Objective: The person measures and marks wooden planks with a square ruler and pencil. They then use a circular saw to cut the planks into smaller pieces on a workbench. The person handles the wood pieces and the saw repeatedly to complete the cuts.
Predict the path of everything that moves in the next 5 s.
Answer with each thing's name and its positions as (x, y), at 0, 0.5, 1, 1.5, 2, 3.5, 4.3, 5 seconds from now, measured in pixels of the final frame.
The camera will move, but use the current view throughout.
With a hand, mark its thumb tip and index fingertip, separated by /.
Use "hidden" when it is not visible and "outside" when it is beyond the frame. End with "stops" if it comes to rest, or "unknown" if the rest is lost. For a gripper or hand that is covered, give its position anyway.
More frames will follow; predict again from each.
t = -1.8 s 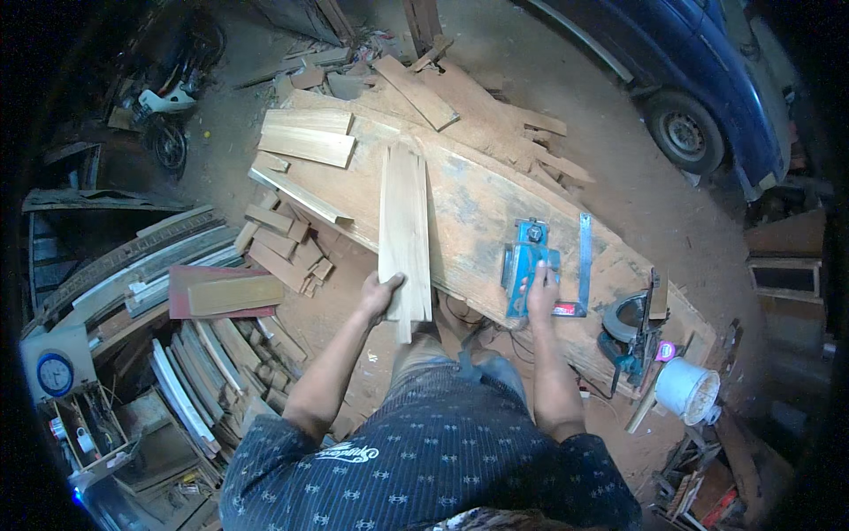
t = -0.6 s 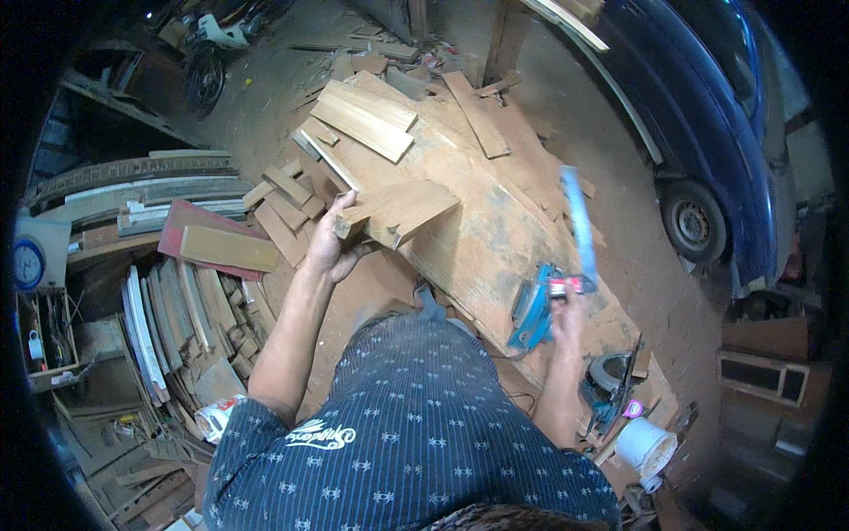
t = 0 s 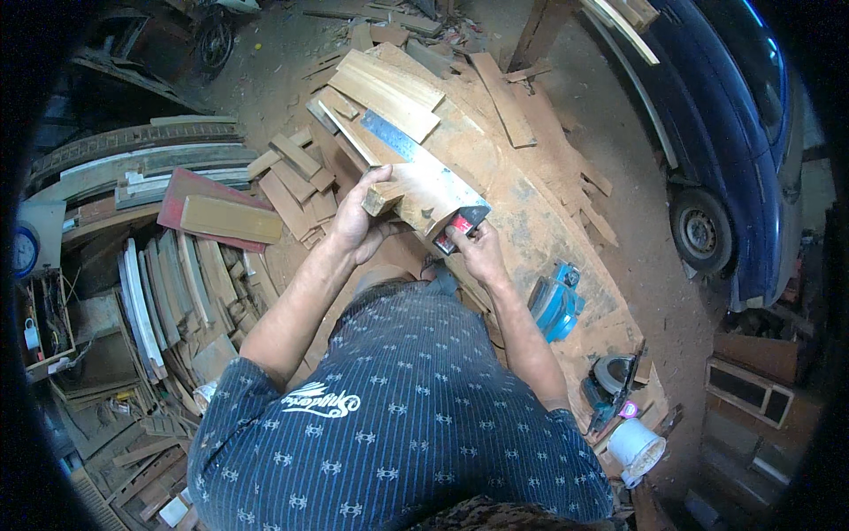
wide wooden plank with tenon: (418, 199) (407, 192) (416, 196) (428, 217) (416, 205) (430, 162) (436, 171) (456, 215)
steel try square with red handle: (438, 173) (432, 170) (461, 153) (428, 165) (429, 157) (465, 165) (456, 157) (504, 163)
left hand: (384, 165)/(412, 173) (373, 167)/(400, 172) (410, 184)/(418, 174) (441, 233)/(446, 202) (423, 206)/(422, 172) (363, 116)/(385, 126) (416, 136)/(435, 149) (446, 241)/(434, 190)
right hand: (450, 230)/(450, 219) (446, 228)/(447, 218) (472, 213)/(478, 208) (454, 221)/(455, 210) (453, 209)/(456, 200) (465, 202)/(467, 199) (467, 216)/(467, 208) (508, 211)/(509, 209)

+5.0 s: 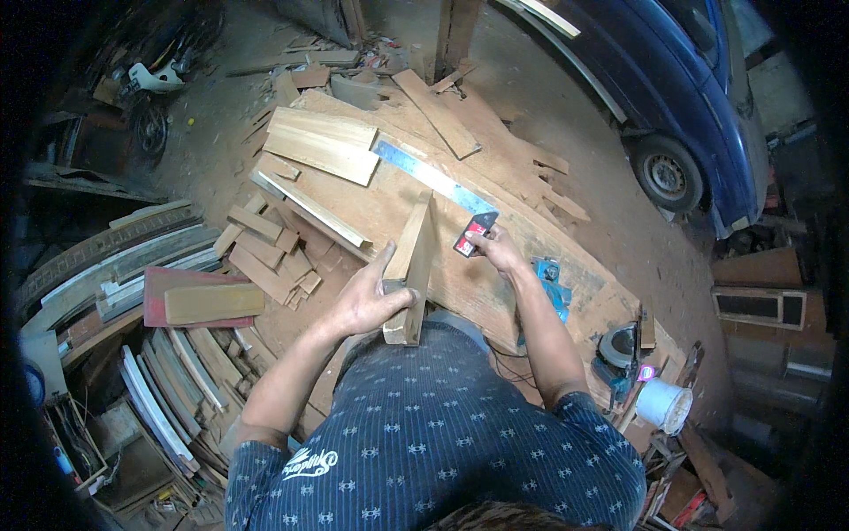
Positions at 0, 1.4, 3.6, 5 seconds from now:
wide wooden plank with tenon: (413, 265) (426, 234) (440, 295) (401, 290)
steel try square with red handle: (448, 189) (555, 227) (575, 298) (367, 228)
left hand: (410, 296)/(386, 245) (429, 209)/(430, 193) (412, 299)/(438, 288) (388, 293)/(379, 277)
right hand: (466, 235)/(467, 231) (547, 261)/(545, 256) (559, 337)/(567, 338) (421, 273)/(418, 260)

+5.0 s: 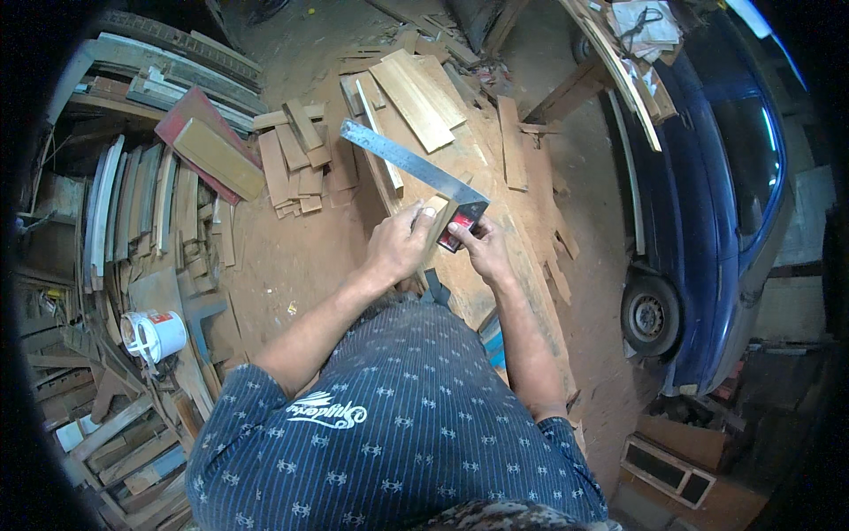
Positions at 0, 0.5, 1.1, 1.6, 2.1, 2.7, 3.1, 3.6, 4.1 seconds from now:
wide wooden plank with tenon: (435, 223) (436, 164) (443, 91) (448, 52) (470, 136) (484, 217) (477, 230) (463, 240) (460, 226)
steel try square with red handle: (427, 171) (416, 171) (474, 182) (516, 249) stops
blue electric planer: (494, 342) (494, 342) (494, 342) (494, 342) (494, 342) (503, 330) (503, 336) (499, 355) (475, 329)
left hand: (429, 214)/(421, 206) (437, 211)/(420, 196) (409, 228)/(398, 203) (441, 250)/(433, 209) (455, 244)/(451, 253) (457, 277)/(442, 266) (464, 272)/(449, 260) (467, 208)/(454, 182) (468, 206)/(464, 181)
right hand: (451, 227)/(452, 219) (438, 218)/(438, 211) (480, 218)/(481, 217) (494, 231)/(478, 245) (463, 236)/(477, 226) (508, 334)/(529, 331) (506, 338)/(508, 339) (521, 371)/(505, 379) (490, 343)/(482, 350)

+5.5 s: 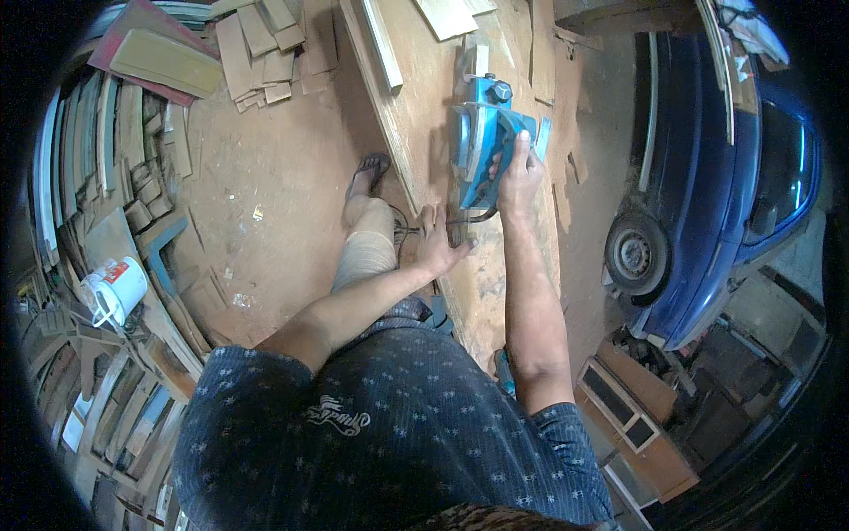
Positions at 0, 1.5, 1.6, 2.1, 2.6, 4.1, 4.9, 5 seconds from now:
wide wooden plank with tenon: (467, 146) (481, 177) (522, 206) (522, 206) (512, 198) hidden hidden hidden
steel try square with red handle: (543, 139) (543, 139) (543, 139) (543, 139) (543, 139) (561, 170) (590, 27) (569, 12)
blue electric planer: (488, 139) (494, 108) (492, 132) (492, 231) (494, 325) (549, 287) stops
left hand: (476, 245)/(436, 205) (461, 237)/(442, 234) (444, 223)/(433, 226) (441, 149)/(408, 134) (468, 181)/(431, 159) (441, 35)/(435, 5) (521, 84)/(488, 46) (516, 81)/(485, 46)
right hand: (524, 133)/(503, 150) (523, 96)/(502, 116) (519, 117)/(499, 133) (504, 229)/(487, 237) (508, 323)/(505, 310) (507, 195)/(510, 195) (510, 106)/(501, 96) (500, 101)/(492, 92)

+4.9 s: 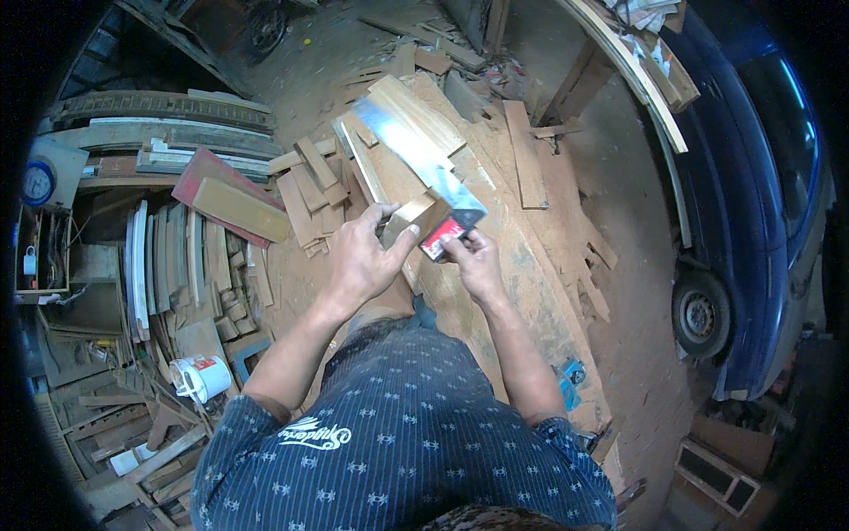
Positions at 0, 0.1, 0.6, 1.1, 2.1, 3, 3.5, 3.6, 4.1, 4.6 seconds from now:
wide wooden plank with tenon: (414, 220) (407, 222) (400, 209) (389, 190) (391, 185) (446, 241) (446, 208) (428, 177) (419, 137) (419, 137)
steel try square with red handle: (431, 170) (402, 176) (384, 182) (437, 158) (456, 176) (532, 300) stops
left hand: (410, 232)/(393, 211) (409, 230)/(392, 212) (397, 230)/(383, 211) (383, 219)/(368, 201) (369, 209)/(359, 192) (405, 215)/(431, 193) (348, 258)/(345, 274) (346, 283)/(347, 295) (352, 295)/(352, 304) (389, 323)/(389, 327)
right hand: (445, 238)/(442, 232) (429, 240)/(426, 234) (413, 240)/(413, 238) (455, 206)/(453, 204) (471, 217)/(470, 218) (473, 277)/(486, 251) (471, 225)/(479, 227) (459, 190)/(467, 190) (485, 274)/(495, 275) (521, 438)/(522, 438)

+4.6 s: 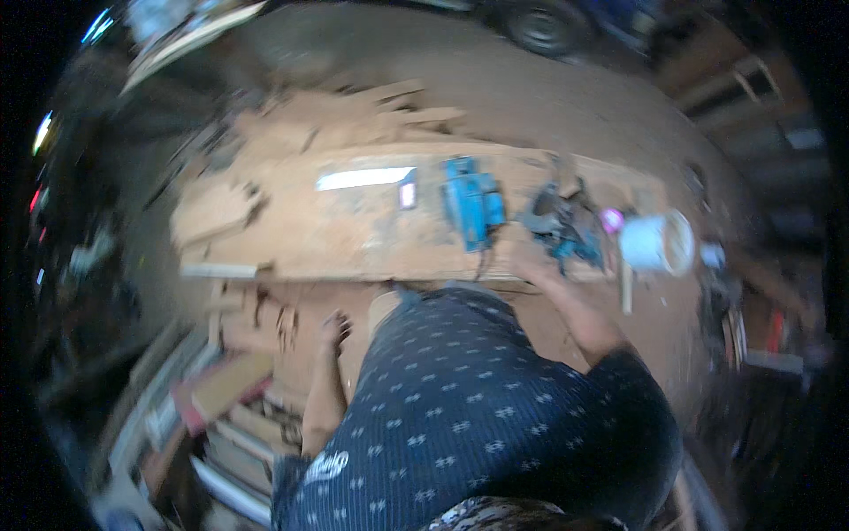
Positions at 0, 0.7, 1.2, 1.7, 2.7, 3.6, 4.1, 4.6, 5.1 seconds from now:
teal circular saw: (562, 226) (600, 217) (381, 290) (304, 303) (303, 283) (294, 284) (285, 286) (273, 288) (269, 287)
left hand: (337, 310)/(344, 313) (354, 336)/(354, 337) (336, 264)/(341, 266) (285, 284)/(292, 289) (284, 276)/(287, 279) (276, 278)/(280, 279) (267, 279)/(270, 281) (257, 280)/(260, 281) (256, 279)/(259, 280)
right hand: (510, 254)/(513, 254) (598, 213)/(595, 196) (400, 311)/(411, 287) (305, 336)/(306, 315) (300, 305)/(305, 289) (293, 308)/(295, 292) (280, 310)/(280, 294) (269, 311)/(270, 296) (260, 310)/(260, 297)

